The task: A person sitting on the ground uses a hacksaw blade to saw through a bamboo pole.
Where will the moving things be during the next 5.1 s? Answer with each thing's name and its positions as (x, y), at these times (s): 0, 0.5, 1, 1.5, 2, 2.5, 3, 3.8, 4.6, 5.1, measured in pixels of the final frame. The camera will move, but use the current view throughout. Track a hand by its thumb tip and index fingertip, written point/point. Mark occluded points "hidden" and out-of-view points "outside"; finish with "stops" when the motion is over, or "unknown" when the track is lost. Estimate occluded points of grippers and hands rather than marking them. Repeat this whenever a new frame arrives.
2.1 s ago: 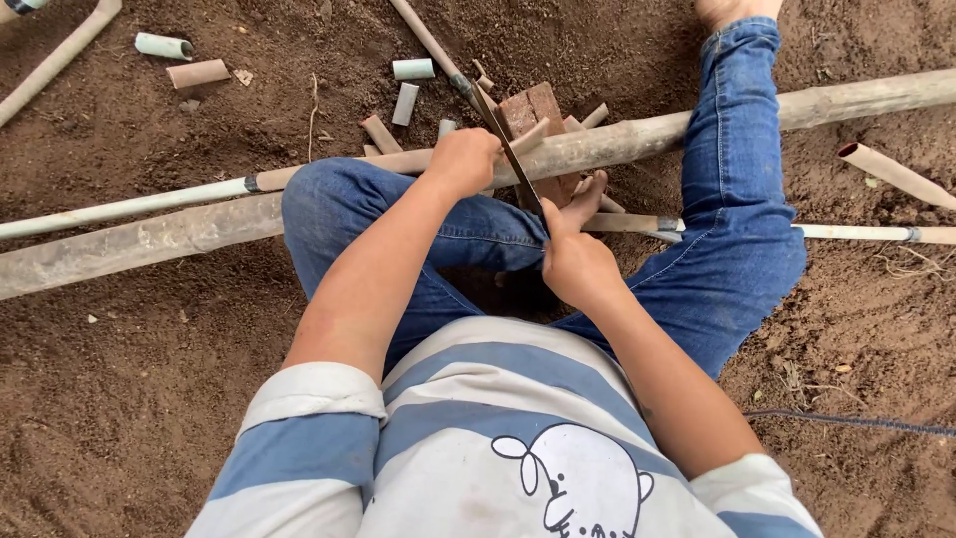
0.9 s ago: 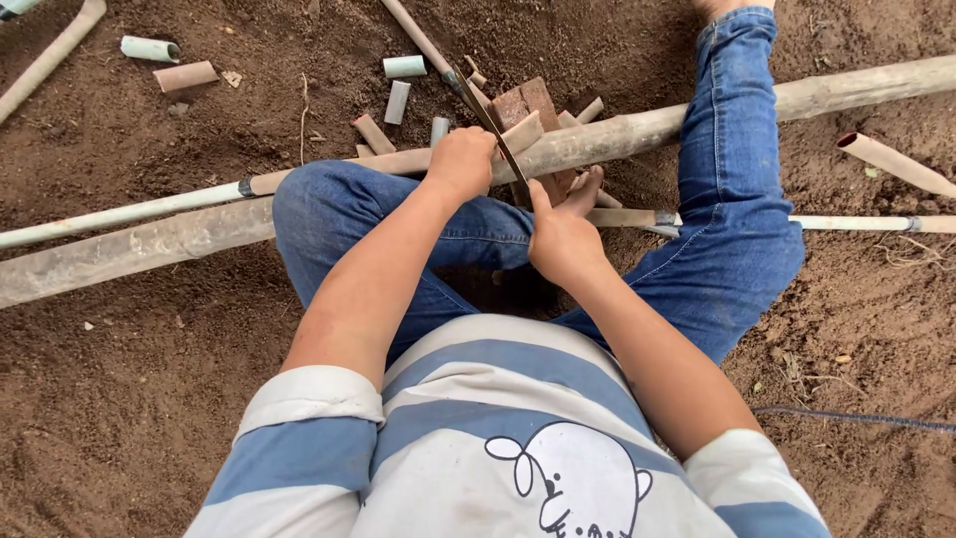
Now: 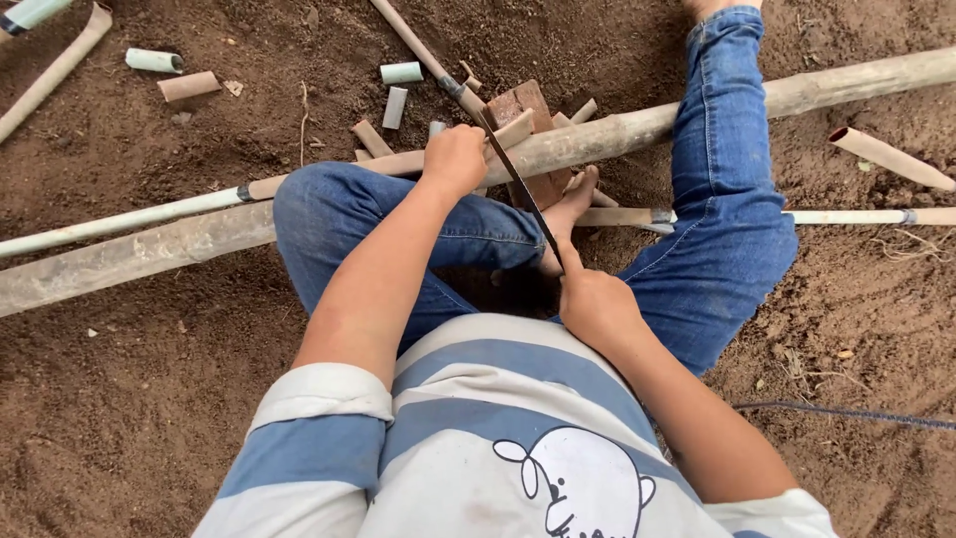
hacksaw blade with black handle: (524, 191) (485, 129) (482, 113) (525, 197) (533, 187) (533, 190) (501, 157) (481, 118) (522, 192) (500, 153)
right hand: (573, 277)/(566, 234) (527, 215)/(521, 171) (524, 191)/(520, 150) (571, 286)/(568, 249) (576, 271)/(575, 238) (576, 264)/(572, 230) (542, 238)/(538, 208) (526, 191)/(521, 154) (566, 274)/(563, 242) (544, 232)/(541, 201)

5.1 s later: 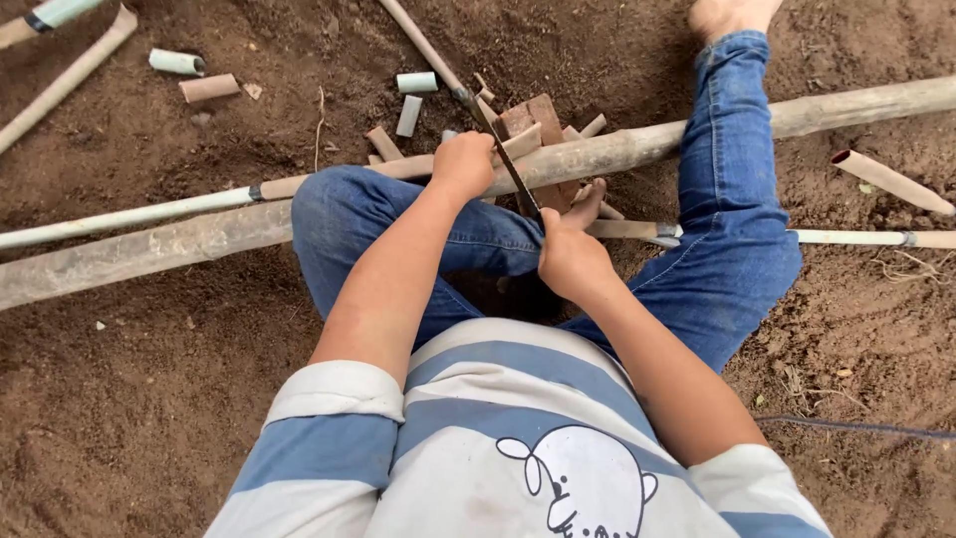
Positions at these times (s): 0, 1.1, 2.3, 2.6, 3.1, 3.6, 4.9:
hacksaw blade with black handle: (509, 164) (506, 168) (504, 157) (500, 155) (491, 137) (503, 164) (512, 176)
left hand: (483, 161)/(484, 166) (480, 157)/(482, 168) (484, 157)/(484, 165) (481, 157)/(484, 166) (481, 158)/(482, 166) (481, 153)/(482, 165) (481, 140)/(481, 145)
right hand: (552, 242)/(549, 212) (546, 241)/(544, 217) (539, 227)/(543, 207) (540, 223)/(536, 195) (530, 215)/(531, 181) (549, 234)/(550, 221) (563, 271)/(551, 233)

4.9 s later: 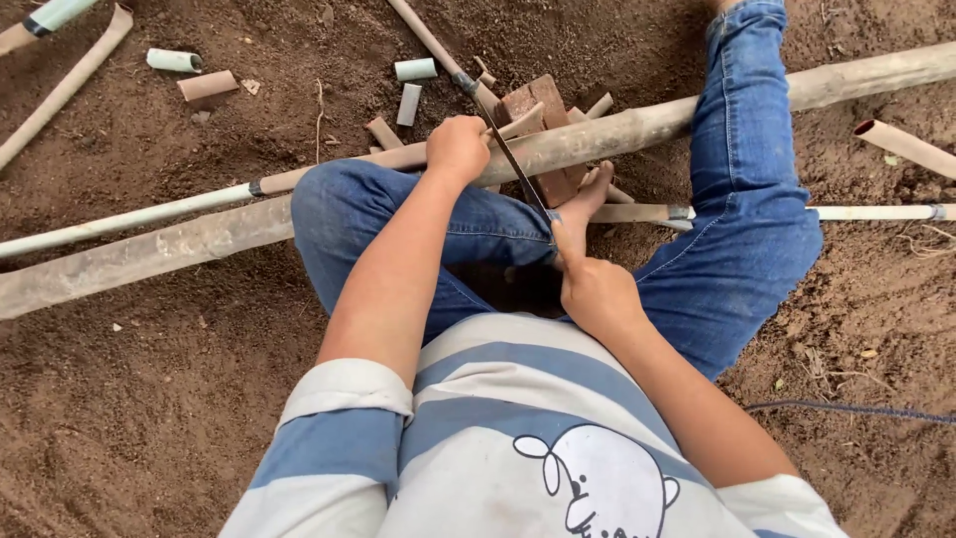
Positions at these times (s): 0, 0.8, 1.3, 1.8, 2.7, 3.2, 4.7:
hacksaw blade with black handle: (517, 169) (527, 152) (538, 187) (498, 141) (515, 182) (508, 165) (507, 140)
long thin jointed pipe, pale blue and tan: (255, 188) (274, 183) (274, 190) (270, 190) (266, 198) (265, 191) (267, 182)
left hand: (484, 135)/(485, 140) (500, 145)/(499, 145) (495, 148)/(493, 150) (497, 156)/(494, 159) (494, 162)/(493, 162) (492, 156)/(491, 159) (492, 151)/(491, 152)
right hand: (573, 263)/(559, 225) (565, 226)/(557, 184) (573, 274)/(563, 229) (597, 193)/(575, 165) outside outside outside

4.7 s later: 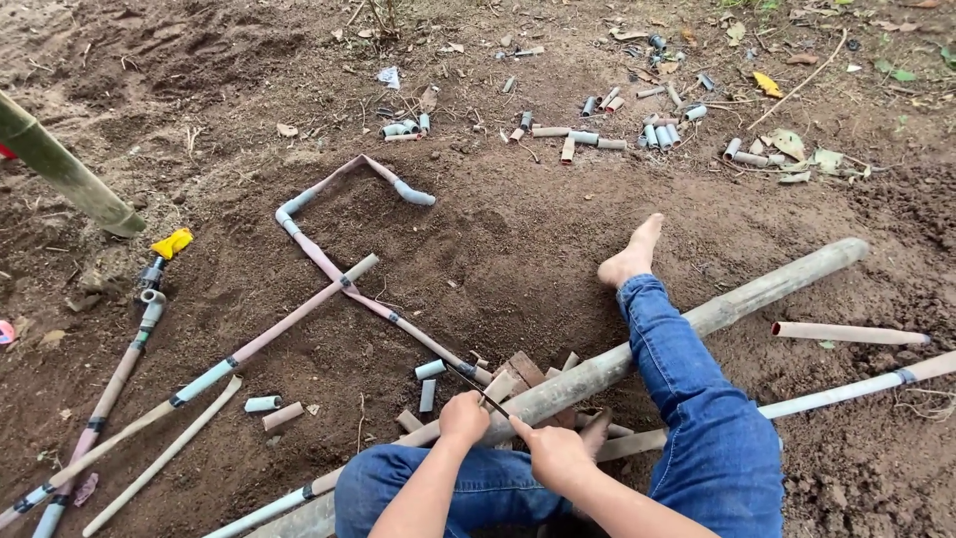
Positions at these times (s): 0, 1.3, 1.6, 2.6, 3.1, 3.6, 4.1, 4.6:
hacksaw blade with black handle: (484, 396) (493, 399) (490, 384) (520, 403) (492, 388) (507, 401) (476, 375) (512, 371)
long thin jointed pipe, pale blue and tan: (308, 490) (368, 467) (422, 429) (412, 426) (325, 501) (322, 501) (324, 490) (332, 480)
left hand: (480, 409)/(480, 411) (489, 410)/(483, 409) (491, 406)/(484, 401) (488, 392)/(484, 391) (491, 401)/(493, 403) (483, 395)/(485, 398) (486, 397)/(490, 403) (485, 383)/(482, 391)
right hand: (666, 219)/(652, 230) (535, 443)/(519, 412) (544, 430)/(523, 402) (581, 480)/(560, 431) (554, 439)/(517, 397) (574, 455)/(545, 423) (536, 423)/(513, 395) (546, 428)/(550, 399)

